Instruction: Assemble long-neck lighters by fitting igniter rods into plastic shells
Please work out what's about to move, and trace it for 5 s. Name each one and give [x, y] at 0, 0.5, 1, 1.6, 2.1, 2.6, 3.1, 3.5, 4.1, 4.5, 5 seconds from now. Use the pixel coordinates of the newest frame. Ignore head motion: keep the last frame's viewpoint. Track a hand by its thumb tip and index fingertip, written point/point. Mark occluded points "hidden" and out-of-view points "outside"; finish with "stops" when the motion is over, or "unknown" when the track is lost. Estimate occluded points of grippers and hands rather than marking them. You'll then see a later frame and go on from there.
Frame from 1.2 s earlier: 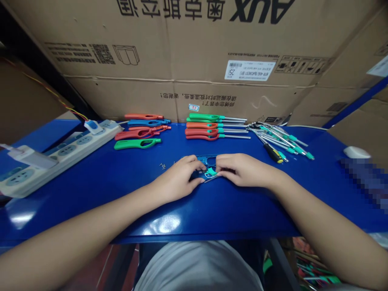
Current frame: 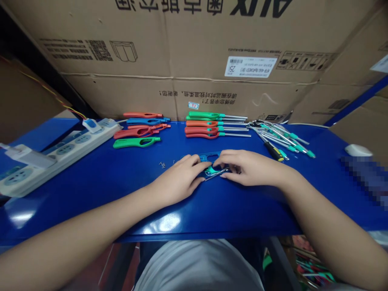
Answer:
small teal plastic trigger: [210, 171] [214, 172] [215, 172] [218, 176] stops
clear lighter gas tank: hidden hidden hidden hidden hidden hidden [246, 130] [207, 165] [211, 165] [209, 166] [213, 167]
blue lighter shell base half: [206, 175] [207, 175] [210, 174] [214, 177] [214, 177] [214, 177] [214, 177] hidden hidden hidden hidden
left hand: [203, 177]/[213, 166] [204, 177]/[213, 170] [200, 177]/[214, 168] [204, 177]/[212, 170] [204, 177]/[212, 170] [205, 178]/[214, 169] [214, 178]/[219, 163] [213, 174]/[213, 180] [214, 173]/[212, 180] [213, 172]/[213, 176] [212, 171]/[218, 168]
right hand: [225, 175]/[215, 171] [219, 175]/[217, 175] [218, 176]/[220, 172] [294, 130]/[290, 128] [277, 134]/[276, 131] unknown

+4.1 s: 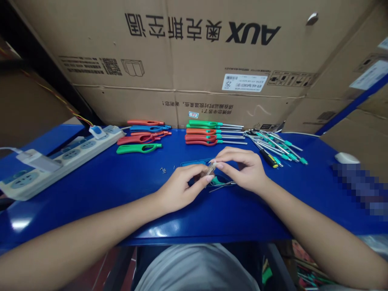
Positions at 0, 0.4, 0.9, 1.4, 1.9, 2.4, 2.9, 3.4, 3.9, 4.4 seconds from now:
left hand: [212, 178]/[210, 184] [211, 176]/[211, 180] [210, 176]/[216, 173] [209, 177]/[217, 174] [210, 179]/[219, 177] [209, 179]/[217, 178] [210, 174]/[209, 184] [208, 171]/[209, 182] [210, 169]/[210, 183] [212, 175]/[207, 187]
right hand: [216, 165]/[211, 165] [215, 167]/[214, 171] [223, 176]/[222, 176] [217, 183]/[219, 182] [214, 186]/[220, 181] [213, 185]/[220, 181] [213, 180]/[216, 166] [214, 176]/[215, 168] [213, 176]/[216, 167] [213, 185]/[216, 175]

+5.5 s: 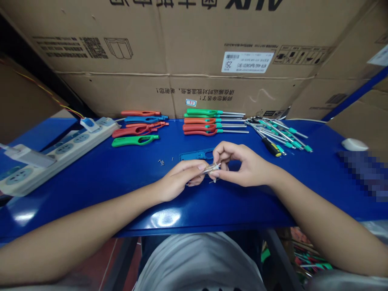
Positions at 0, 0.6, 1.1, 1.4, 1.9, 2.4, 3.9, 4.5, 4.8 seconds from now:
clear lighter gas tank: [210, 169] [209, 163] [209, 167] [209, 167] [210, 172] [209, 176] [209, 170] [201, 157] [199, 154]
left hand: [209, 164]/[210, 180] [207, 163]/[209, 175] [206, 167]/[211, 177] [206, 166]/[214, 177] [206, 167]/[205, 176] [211, 176]/[206, 180] [207, 166]/[205, 177] [202, 149]/[201, 167] [202, 151]/[195, 159]
right hand: [213, 177]/[217, 165] [214, 171]/[218, 161] [217, 171]/[219, 167] [218, 169]/[220, 171] [216, 172]/[219, 176] [215, 180]/[221, 182] [213, 182]/[207, 169] [214, 163]/[212, 158] [215, 180]/[212, 179]

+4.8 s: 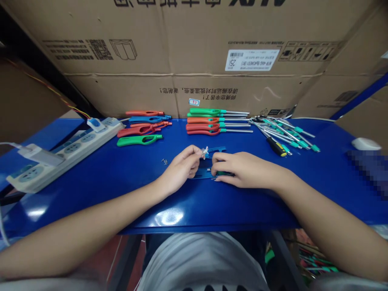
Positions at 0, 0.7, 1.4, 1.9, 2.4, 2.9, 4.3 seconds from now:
clear lighter gas tank: [202, 154] [201, 152] [200, 159] [200, 162] stops
left hand: [205, 151]/[199, 159] [201, 149]/[199, 160] [202, 157]/[195, 169] [204, 160]/[207, 165] [205, 162]/[207, 165] stops
right hand: [218, 179]/[215, 178] [214, 163]/[216, 165] [208, 166]/[213, 167] [212, 166]/[215, 167] [213, 164]/[215, 165] [212, 165]/[215, 166] [211, 162]/[214, 164]

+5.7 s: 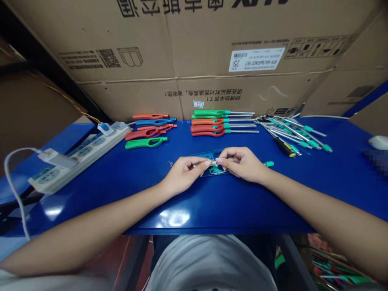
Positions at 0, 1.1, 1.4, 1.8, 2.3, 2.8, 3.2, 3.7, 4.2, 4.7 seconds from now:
clear lighter gas tank: [207, 163] [203, 173] [202, 173] [204, 173] [203, 174] [204, 175] [203, 174] [202, 175] [203, 175] [203, 170]
left hand: [214, 163]/[216, 166] [208, 174]/[204, 174] [204, 177]/[205, 175] [204, 178]/[202, 178] [203, 177]/[203, 177] [203, 177]/[201, 176] [203, 177]/[204, 175] [203, 176]/[206, 174] [204, 174]/[206, 175] [203, 172]/[206, 171]
right hand: [213, 164]/[220, 165] [219, 151]/[218, 156] [218, 152]/[218, 157] [218, 167]/[213, 170] [218, 180]/[210, 177] [215, 181]/[210, 177] [218, 178]/[209, 175] [219, 178]/[208, 177] [220, 175]/[210, 172] [229, 164]/[227, 162]

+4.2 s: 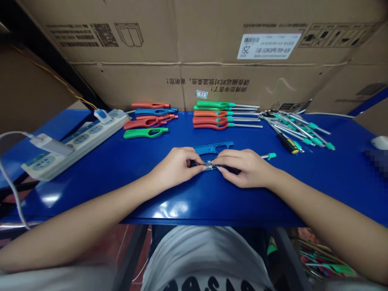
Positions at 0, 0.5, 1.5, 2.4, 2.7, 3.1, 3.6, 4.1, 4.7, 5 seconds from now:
blue lighter shell cover half: [212, 148] [212, 148] [212, 148] [212, 148] [214, 147] [217, 139] [218, 145] [214, 147] [211, 158] [211, 161]
metal igniter rod with teal tip: [259, 158] hidden hidden hidden hidden [249, 162] [249, 162] hidden hidden hidden
left hand: [205, 167]/[207, 168] [204, 165]/[207, 163] [205, 165]/[206, 163] [206, 165]/[208, 163] [206, 165]/[208, 163] [201, 153]/[208, 145] [207, 154]/[207, 141] [204, 154]/[209, 143] [201, 165]/[203, 155] [199, 169]/[203, 159]
right hand: [222, 169]/[212, 165] [231, 157]/[229, 156] [230, 161]/[227, 166] [229, 159]/[226, 160] [231, 151]/[224, 149] [233, 144]/[234, 144] [233, 138]/[235, 140] [223, 154]/[218, 140] [225, 164]/[217, 153] [224, 166]/[216, 156]

